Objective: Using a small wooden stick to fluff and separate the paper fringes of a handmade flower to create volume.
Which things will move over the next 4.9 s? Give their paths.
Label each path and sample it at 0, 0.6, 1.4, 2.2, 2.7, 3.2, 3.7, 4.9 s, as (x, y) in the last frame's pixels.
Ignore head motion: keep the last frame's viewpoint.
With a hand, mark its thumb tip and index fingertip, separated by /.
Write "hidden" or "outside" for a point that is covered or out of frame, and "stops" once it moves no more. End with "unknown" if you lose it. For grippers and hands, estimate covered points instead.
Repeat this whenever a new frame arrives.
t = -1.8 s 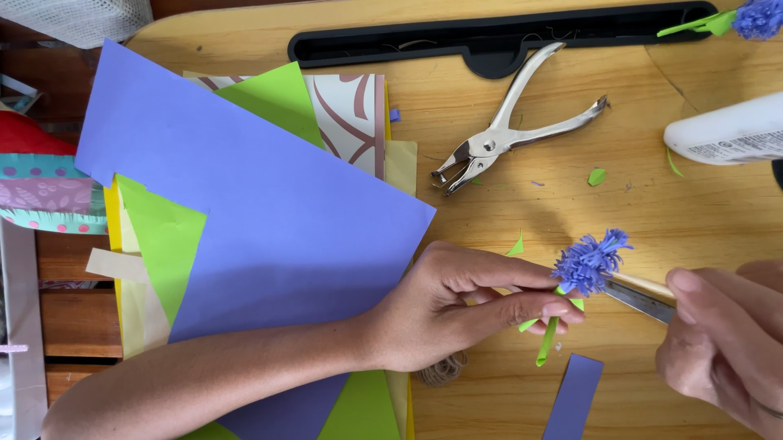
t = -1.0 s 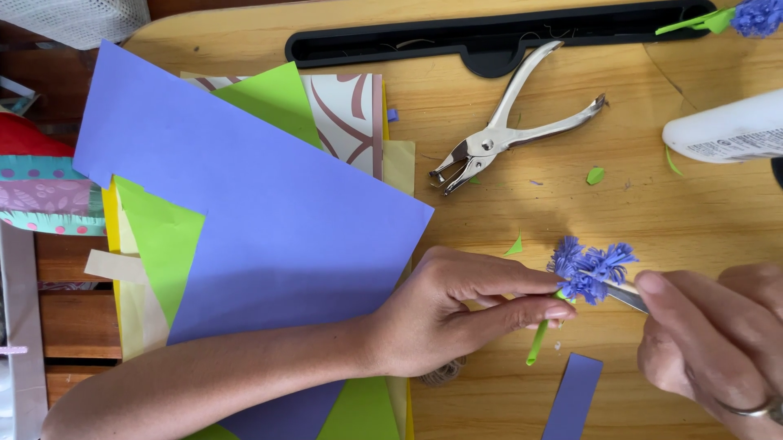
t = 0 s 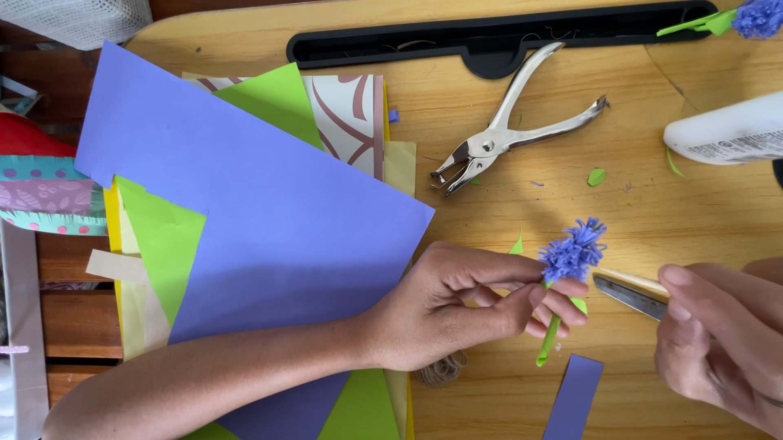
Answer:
purple fringed paper flower with green stem: (564, 265) (567, 274) (556, 271) (558, 282) stops
small wooden stick: (633, 280) (624, 283) (626, 282) (613, 282) (613, 282) (614, 287) (612, 288) (606, 285)
left hand: (535, 301)/(582, 286) (541, 319)/(584, 297) (541, 309)/(578, 299) (558, 325)/(556, 337) (553, 322)/(569, 321) (550, 323)/(562, 333) (549, 332)/(585, 319) (550, 328)/(560, 340)
right hand: (690, 306)/(673, 273) (664, 306)/(656, 277) (683, 305)/(667, 275) (671, 307)/(647, 283) (678, 295)/(645, 285) (702, 298)/(653, 291) (680, 318)/(658, 297) (665, 290)/(632, 281)

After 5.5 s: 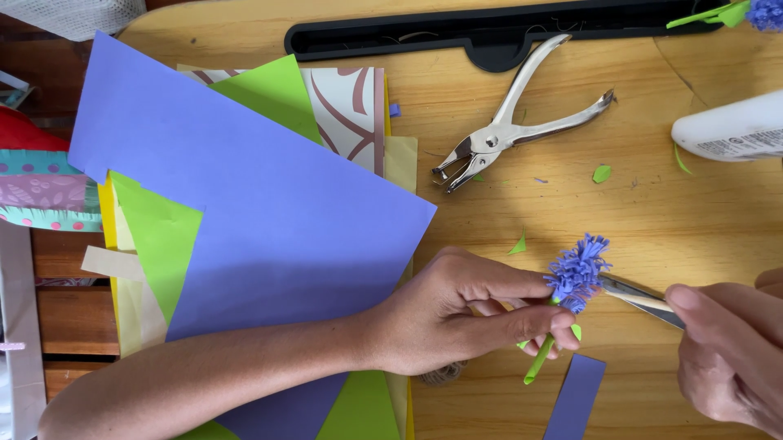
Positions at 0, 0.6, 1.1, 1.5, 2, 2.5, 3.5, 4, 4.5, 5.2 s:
small wooden stick: (639, 299) (610, 297) (631, 291) (620, 295) (633, 294) (617, 291) (607, 291) (608, 293) (607, 294) (593, 297)
right hand: (700, 320)/(680, 279) (675, 301)/(644, 298) (666, 313)/(664, 274) (672, 302)/(649, 298) (694, 307)/(675, 294) (667, 306)/(645, 290) (655, 317)/(644, 297) (659, 305)/(641, 300) (663, 311)/(643, 296) (642, 326)/(627, 302)

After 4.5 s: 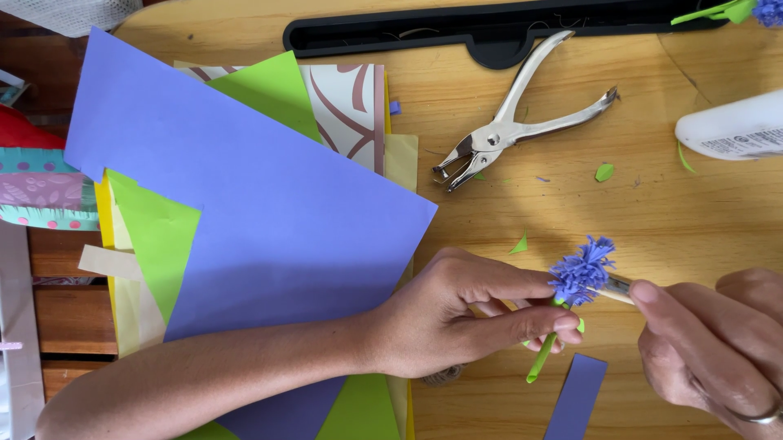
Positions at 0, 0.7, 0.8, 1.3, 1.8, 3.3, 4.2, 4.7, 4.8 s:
small wooden stick: (611, 295) (596, 298) (599, 300) (600, 295) (623, 293) (614, 292) (626, 302) stops
right hand: (667, 312)/(647, 297) (646, 328)/(631, 304) (644, 329)/(633, 305) (647, 322)/(629, 298) (679, 322)/(652, 278) (658, 310)/(650, 297) (674, 328)/(656, 293) (665, 318)/(655, 295) (669, 316)/(654, 292)

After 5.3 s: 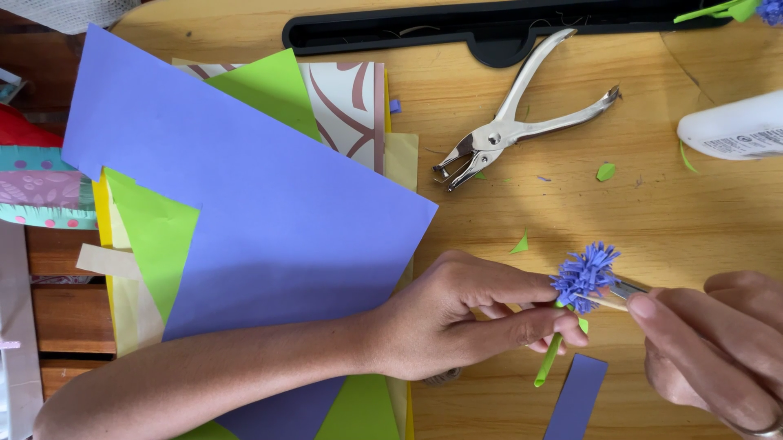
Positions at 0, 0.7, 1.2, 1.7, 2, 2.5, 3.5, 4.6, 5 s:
purple fringed paper flower with green stem: (576, 290) (576, 290) (575, 289) (576, 290) (576, 290) (575, 283) (576, 288) (574, 284) (562, 264)
small wooden stick: (604, 303) (633, 290) (629, 299) (613, 304) (607, 300) (627, 300) (618, 295) (634, 286) (684, 256)
left hand: (560, 328)/(581, 335) (559, 326)/(582, 333) (562, 333)/(586, 325) (562, 331)/(578, 330) (562, 332)/(580, 327) (557, 316)/(577, 336) (558, 319)/(583, 335) (564, 329)/(580, 319) (557, 307)/(554, 309)
right hand: (661, 319)/(644, 309) (681, 323)/(664, 287) (673, 322)/(658, 295) (668, 316)/(650, 304) (662, 318)/(645, 311) (678, 320)/(663, 290) (666, 317)/(652, 291) (691, 314)/(657, 272) (750, 269)/(716, 237)

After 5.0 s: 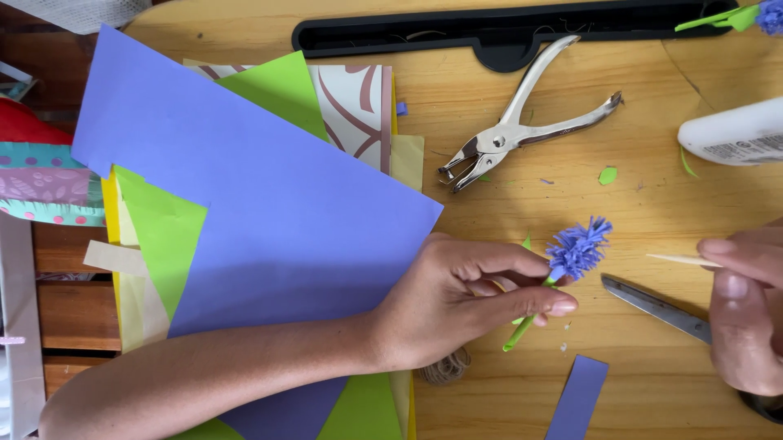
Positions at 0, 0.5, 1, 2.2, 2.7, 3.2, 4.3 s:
purple fringed paper flower with green stem: (564, 264) (579, 302) (582, 303) (578, 299) (575, 293) (572, 287) (571, 288)
small wooden stick: (683, 259) (647, 323) (637, 319) (614, 319) (626, 318) (638, 319) (622, 303)
left hand: (559, 306)/(556, 308) (563, 354)/(562, 318) (564, 351)/(577, 317) (561, 355)/(560, 320) (562, 347)/(538, 317) stops
right hand: (747, 272)/(714, 241) (714, 338)/(690, 315) (691, 343)/(677, 312) (680, 328)/(658, 320) (676, 342)/(666, 316) (684, 342)/(676, 312) (664, 334)/(654, 316)

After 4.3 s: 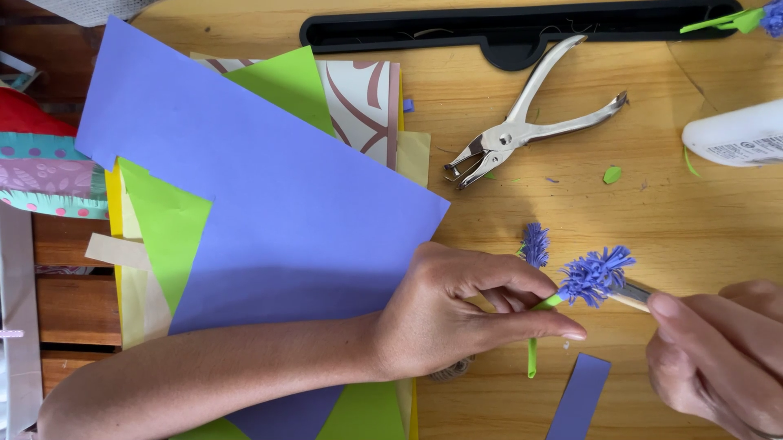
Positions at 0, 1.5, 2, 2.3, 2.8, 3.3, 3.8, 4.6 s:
small wooden stick: (629, 301) (631, 303) (631, 302) (633, 305) (634, 310) (634, 302) (612, 300) (629, 297)
left hand: (570, 338)/(543, 312) (571, 333)/(569, 301) (568, 333)/(557, 301) (568, 336)/(560, 303) (568, 334)/(552, 300) (569, 334)/(558, 306) (568, 333)/(551, 307) (566, 336)/(544, 307)
right hand: (670, 332)/(661, 313) (681, 331)/(669, 303) (685, 332)/(669, 302) (683, 337)/(668, 305) (685, 340)/(672, 307) (683, 337)/(670, 303) (655, 328)/(651, 315) (672, 324)/(662, 297)

